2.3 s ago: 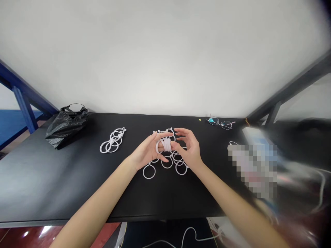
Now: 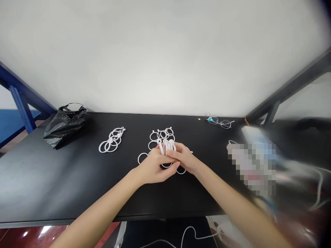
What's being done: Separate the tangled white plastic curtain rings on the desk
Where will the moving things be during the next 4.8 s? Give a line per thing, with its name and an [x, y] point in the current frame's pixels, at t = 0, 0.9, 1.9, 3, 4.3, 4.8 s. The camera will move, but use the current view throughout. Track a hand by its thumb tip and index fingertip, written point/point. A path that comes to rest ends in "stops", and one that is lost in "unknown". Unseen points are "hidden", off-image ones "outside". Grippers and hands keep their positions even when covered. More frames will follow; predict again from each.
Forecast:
bunch of white curtain rings: [168, 146] [167, 147] [167, 148] [162, 154] [121, 142] [116, 143]
right hand: [165, 152]/[159, 148] [165, 146]/[157, 146] [164, 159]/[165, 155] [160, 156]/[158, 165] [177, 139]/[169, 142] [174, 140]/[169, 144]

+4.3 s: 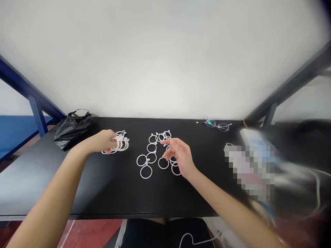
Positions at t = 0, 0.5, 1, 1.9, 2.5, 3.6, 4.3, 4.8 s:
bunch of white curtain rings: [147, 161] [147, 161] [146, 162] [152, 141] [154, 147] [148, 142] [149, 141] [151, 143]
left hand: [122, 146]/[116, 148] [116, 142]/[114, 137] [146, 166]/[143, 162] [153, 134]/[152, 133] [153, 134]/[162, 136] [149, 129]/[159, 132] [150, 130]/[157, 134] [153, 132]/[160, 136]
right hand: [170, 140]/[164, 144] [168, 142]/[165, 145] [157, 158]/[154, 153] [164, 148]/[165, 152] [167, 143]/[166, 143] [171, 140]/[171, 141] [161, 160]/[160, 155] [170, 140]/[171, 140]

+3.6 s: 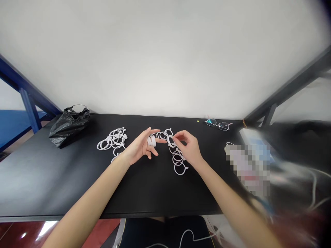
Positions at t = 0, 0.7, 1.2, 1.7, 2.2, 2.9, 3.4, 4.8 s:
bunch of white curtain rings: [152, 141] [151, 140] [154, 142] [157, 141] [167, 146] [168, 149] [169, 148] [166, 147]
left hand: [152, 127]/[161, 131] [152, 128]/[159, 132] [156, 131]/[162, 134] [154, 130]/[165, 133] [176, 165]/[176, 169] [180, 173]/[181, 175] [177, 161]/[178, 172] [165, 148]/[169, 143]
right hand: [173, 138]/[174, 139] [163, 159]/[162, 154] [172, 138]/[174, 139] [172, 139]/[171, 139] [164, 148]/[160, 146] [160, 151]/[157, 149] [163, 147]/[157, 148] [165, 149]/[163, 155]

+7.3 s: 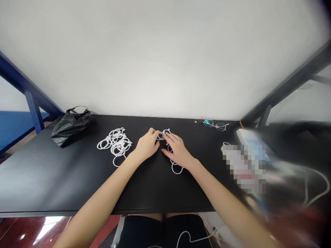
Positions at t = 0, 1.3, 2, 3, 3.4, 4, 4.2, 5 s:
bunch of white curtain rings: [162, 135] [149, 137] [152, 138] [159, 141] [160, 139] [164, 143] [162, 140] [166, 135]
left hand: [157, 141]/[161, 135] [149, 133]/[146, 134] [151, 142]/[155, 138] [162, 133]/[164, 131] [159, 130]/[165, 129] [159, 128]/[169, 130] [155, 126]/[167, 129] [173, 148]/[176, 150]
right hand: [163, 149]/[161, 138] [170, 139]/[168, 139] [176, 141]/[174, 140] [170, 137]/[174, 135] [169, 137]/[173, 136] [168, 141]/[168, 135] [166, 143]/[165, 142] [168, 137]/[164, 137]

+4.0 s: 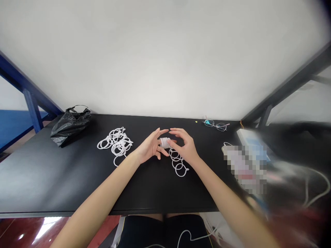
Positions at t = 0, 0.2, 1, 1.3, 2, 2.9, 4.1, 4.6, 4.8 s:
bunch of white curtain rings: [165, 143] [163, 140] [167, 135] [173, 142] [173, 142] [172, 144] [163, 145] [161, 148] [161, 148]
left hand: [160, 128]/[169, 130] [156, 126]/[168, 128] [175, 147]/[177, 150] [180, 157]/[184, 158] [179, 153]/[182, 158] unknown
right hand: [169, 140]/[169, 135] [168, 143]/[166, 142] [170, 137]/[165, 136] [170, 139]/[166, 137] [173, 133]/[169, 135] [170, 135]/[163, 140] [159, 150]/[158, 151] [160, 154]/[158, 160] [161, 151]/[159, 158]

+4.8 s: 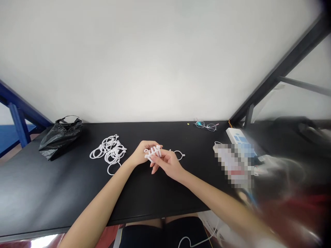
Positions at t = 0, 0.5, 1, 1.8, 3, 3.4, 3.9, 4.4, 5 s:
bunch of white curtain rings: [153, 152] [154, 150] [154, 153] [154, 150] [156, 145] [154, 142] [123, 140] stops
left hand: [159, 154]/[160, 151] [155, 149]/[158, 148] [156, 152]/[159, 151] [160, 146]/[158, 154] [157, 146]/[160, 148] [156, 142]/[155, 146] [128, 140]/[131, 136] [132, 136]/[140, 136] [163, 154]/[164, 152]
right hand: [152, 155]/[151, 162] [155, 148]/[153, 158] [154, 152]/[154, 163] [156, 154]/[158, 167] [158, 145]/[160, 152] [164, 138]/[159, 144] [166, 137]/[165, 139] [166, 138]/[166, 138] [177, 150]/[177, 151]

